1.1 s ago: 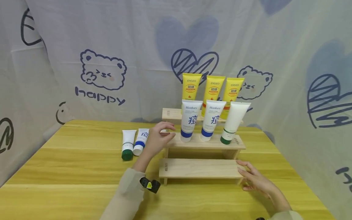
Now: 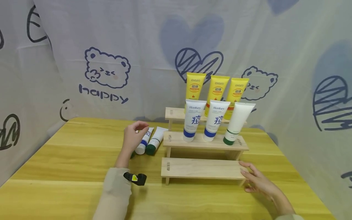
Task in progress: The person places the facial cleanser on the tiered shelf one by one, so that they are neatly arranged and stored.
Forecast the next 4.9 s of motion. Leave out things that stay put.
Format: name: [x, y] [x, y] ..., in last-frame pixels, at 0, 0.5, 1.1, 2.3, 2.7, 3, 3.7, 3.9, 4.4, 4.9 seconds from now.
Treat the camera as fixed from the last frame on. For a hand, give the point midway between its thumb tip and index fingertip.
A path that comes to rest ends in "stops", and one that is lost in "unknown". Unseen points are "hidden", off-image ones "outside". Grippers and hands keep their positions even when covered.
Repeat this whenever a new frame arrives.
white tube with green cap: [131, 143] [131, 143] [130, 142] [131, 143] [127, 142] [127, 139] [135, 136] [140, 137] [146, 138] [157, 141]
left hand: [149, 125] [139, 132] [133, 137] [136, 139] [133, 138] [134, 136] [140, 134] [144, 133] [150, 135] [157, 136]

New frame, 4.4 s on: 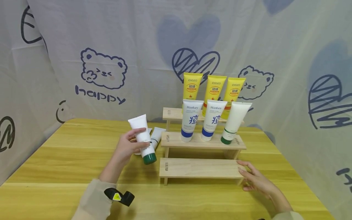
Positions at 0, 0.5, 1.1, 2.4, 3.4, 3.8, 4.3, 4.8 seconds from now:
white tube with green cap: [144, 139] [154, 141] [167, 148] [215, 145] [238, 151] stops
left hand: [148, 135] [155, 136] [167, 143] [215, 145] [235, 153] [233, 155] [227, 153] [219, 155]

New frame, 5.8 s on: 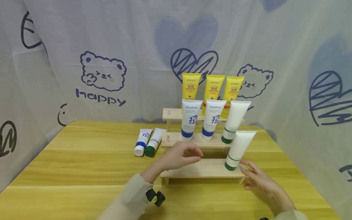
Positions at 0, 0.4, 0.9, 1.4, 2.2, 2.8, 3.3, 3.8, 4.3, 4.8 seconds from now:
left hand: [199, 156] [185, 151] [167, 148] [152, 140] [144, 135] [143, 135] [144, 134] [145, 138] [145, 139] [141, 137]

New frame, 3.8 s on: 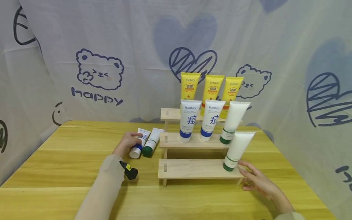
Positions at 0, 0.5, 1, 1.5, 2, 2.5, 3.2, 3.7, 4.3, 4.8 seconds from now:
white and blue cleanser tube: [140, 143] [138, 143] [134, 141] [137, 140] [141, 139] [152, 141] [172, 145] [191, 147] [208, 148] [214, 150]
left hand: [142, 138] [143, 139] [138, 137] [140, 134] [144, 134] [153, 134] [174, 143] [192, 146] [208, 150] [212, 152]

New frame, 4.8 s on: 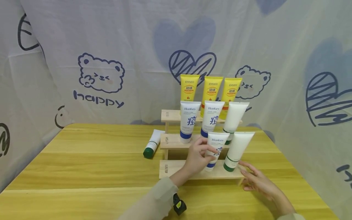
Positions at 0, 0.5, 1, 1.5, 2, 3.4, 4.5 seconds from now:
left hand: [212, 153] [210, 154] [200, 148] [178, 147] [162, 140] [153, 140] [154, 147]

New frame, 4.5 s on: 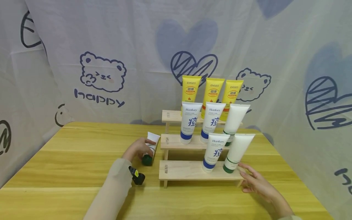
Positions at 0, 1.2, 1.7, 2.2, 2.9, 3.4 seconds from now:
white tube with green cap: [150, 148] [148, 136] [153, 136] [162, 139] [186, 148] [190, 151]
left hand: [154, 148] [152, 138] [154, 135] [162, 136] [186, 150] [189, 155]

